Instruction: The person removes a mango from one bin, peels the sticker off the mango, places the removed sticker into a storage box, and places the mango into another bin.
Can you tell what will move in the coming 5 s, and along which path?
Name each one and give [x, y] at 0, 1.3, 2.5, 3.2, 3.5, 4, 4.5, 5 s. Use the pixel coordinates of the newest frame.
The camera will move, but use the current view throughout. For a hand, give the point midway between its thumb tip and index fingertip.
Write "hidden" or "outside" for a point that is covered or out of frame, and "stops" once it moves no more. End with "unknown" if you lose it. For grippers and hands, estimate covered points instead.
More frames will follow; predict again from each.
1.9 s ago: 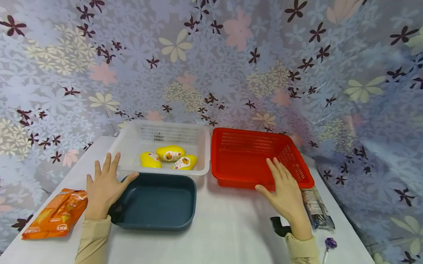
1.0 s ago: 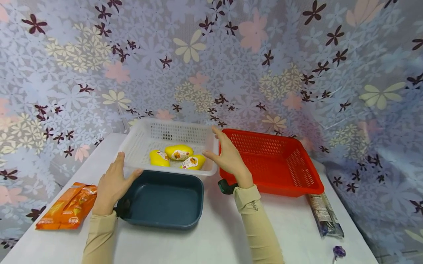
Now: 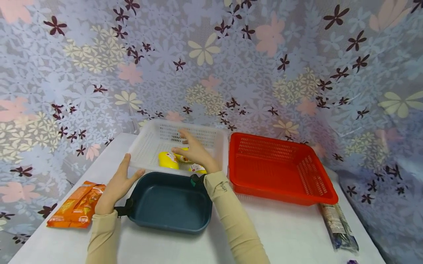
yellow mango: [168, 161] [168, 161] [160, 161] [166, 155] [171, 152] [181, 152] [209, 176] [237, 212]
white fruit sticker: [172, 156] [172, 156] [163, 158] [167, 148] [174, 145] [186, 146] [217, 171] [245, 209]
left hand: [142, 161] [143, 162] [142, 163] [143, 162] [142, 163] [168, 163] [211, 182] [241, 215]
right hand: [181, 139] [170, 144] [166, 159] [169, 149] [175, 146] [186, 144] [214, 167] [240, 201]

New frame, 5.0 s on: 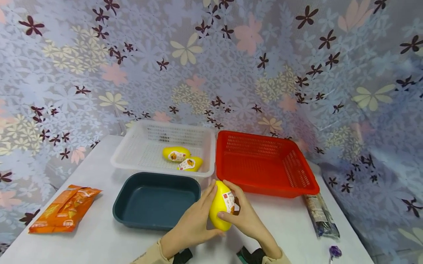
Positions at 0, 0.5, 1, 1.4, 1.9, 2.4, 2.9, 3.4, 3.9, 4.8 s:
yellow mango: [221, 206] [230, 222] [227, 225] [227, 225] [226, 224] [225, 224] [227, 224] stops
white fruit sticker: [230, 202] [237, 221] [233, 224] stops
left hand: [226, 209] [235, 222] [232, 225] [231, 225] [229, 226] [231, 228] [229, 218] [230, 212] stops
right hand: [225, 196] [236, 215] [233, 219] stops

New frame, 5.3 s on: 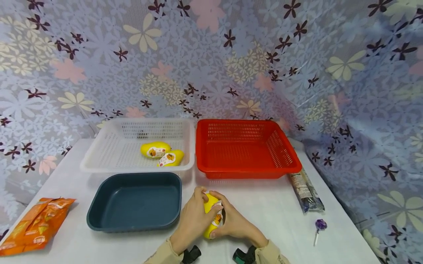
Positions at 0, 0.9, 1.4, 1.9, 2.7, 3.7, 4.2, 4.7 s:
white fruit sticker: [217, 216] [225, 215] [179, 185] [161, 187] [165, 188] [170, 190] stops
left hand: [220, 199] [226, 205] [182, 179] [165, 181] [170, 183] [178, 186] [180, 184] [186, 179]

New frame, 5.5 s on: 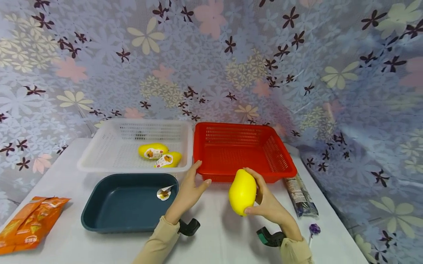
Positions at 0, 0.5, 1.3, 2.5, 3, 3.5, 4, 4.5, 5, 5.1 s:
yellow mango: [243, 192] [263, 156] [243, 161] hidden [249, 163] stops
left hand: [211, 170] [216, 168] [215, 168] [212, 168] [198, 169] [122, 154] [108, 164] stops
right hand: [248, 186] [269, 151] [248, 153] [241, 148] [216, 150] [194, 146] [166, 138] [153, 140] [155, 147] [154, 147]

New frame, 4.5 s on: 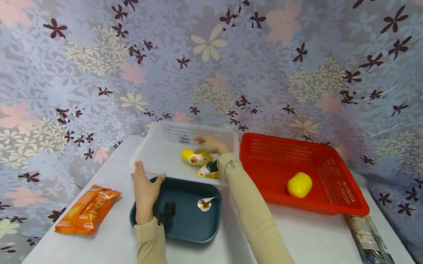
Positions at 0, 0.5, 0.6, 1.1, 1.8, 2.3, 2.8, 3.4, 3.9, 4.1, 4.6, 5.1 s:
yellow mango: [196, 157] [196, 157] [195, 157] [195, 146] [227, 191] [251, 218] [263, 238] [267, 236] [265, 237] stops
white fruit sticker: [197, 159] [194, 155] [192, 155] [195, 144] [231, 195] [256, 224] [265, 237] [264, 230] [260, 232] [260, 233] [259, 233] [224, 197]
left hand: [157, 167] [157, 167] [157, 166] [157, 166] [158, 167] [159, 171] [212, 172] [268, 221] [267, 221] [267, 222] [266, 221] [229, 196]
right hand: [198, 146] [199, 152] [198, 152] [200, 145] [232, 186] [255, 210] [264, 229] [270, 232] stops

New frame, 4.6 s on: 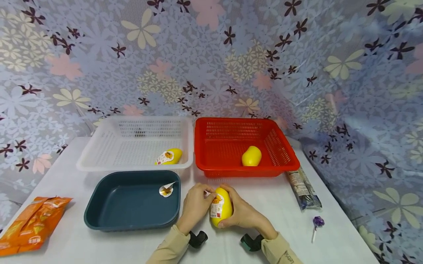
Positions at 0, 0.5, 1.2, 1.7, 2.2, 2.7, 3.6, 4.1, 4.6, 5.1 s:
yellow mango: [221, 208] [221, 206] [221, 206] [221, 206] [220, 205] [221, 206] [221, 208] [237, 205] [217, 166] [225, 220]
white fruit sticker: [216, 205] [175, 178] [157, 191] [157, 193] [156, 191] [159, 189] [154, 195] stops
left hand: [221, 193] [179, 176] [163, 191] [169, 193] [168, 183] [177, 181] [214, 158] stops
right hand: [225, 202] [224, 201] [223, 200] [224, 200] [224, 201] [224, 201] [225, 203] [241, 197] [252, 140] [241, 149]

